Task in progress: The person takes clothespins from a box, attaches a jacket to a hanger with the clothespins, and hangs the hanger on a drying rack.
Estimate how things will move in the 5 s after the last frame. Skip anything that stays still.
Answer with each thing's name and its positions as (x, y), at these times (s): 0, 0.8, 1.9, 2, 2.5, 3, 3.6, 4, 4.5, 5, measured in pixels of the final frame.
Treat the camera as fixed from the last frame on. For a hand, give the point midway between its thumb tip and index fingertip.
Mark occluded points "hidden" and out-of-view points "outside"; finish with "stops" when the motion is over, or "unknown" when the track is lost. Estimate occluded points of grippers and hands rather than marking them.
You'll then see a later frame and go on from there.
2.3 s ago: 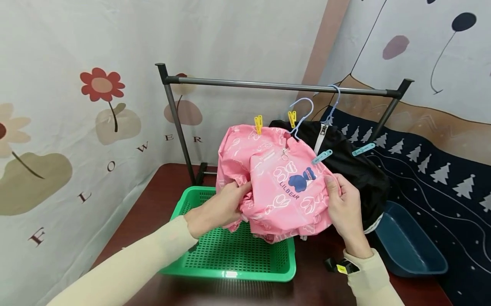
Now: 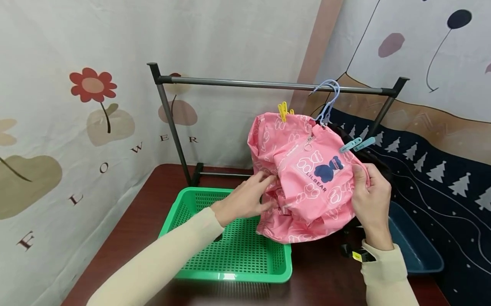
left hand: (272, 193) (279, 210) (274, 202) (273, 195) (286, 187) (295, 186) (286, 197) (275, 193) (292, 228) (285, 231)
right hand: (348, 166) (345, 169) (344, 170) (345, 170) (344, 168) (338, 169) (334, 171) (336, 171) (335, 170) (341, 170)

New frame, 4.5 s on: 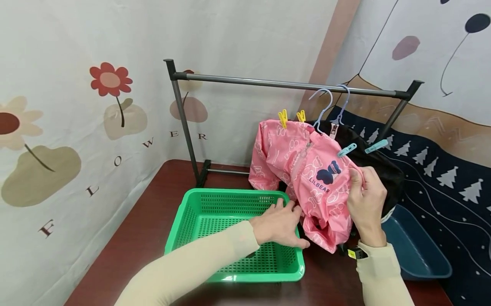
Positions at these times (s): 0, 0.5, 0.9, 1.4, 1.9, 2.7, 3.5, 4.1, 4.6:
pink jacket pinned to a blue hanger: (308, 176) (310, 178) (311, 178) (309, 179) (309, 179) (306, 181) (303, 180) (296, 167) (294, 166)
green plastic basket: (236, 235) (227, 231) stops
left hand: (299, 226) (292, 229) (274, 205) (226, 161) (179, 130) (181, 125) (182, 129) stops
right hand: (345, 170) (351, 170) (350, 171) (349, 172) (349, 172) (345, 174) (341, 171) (336, 152) (332, 148)

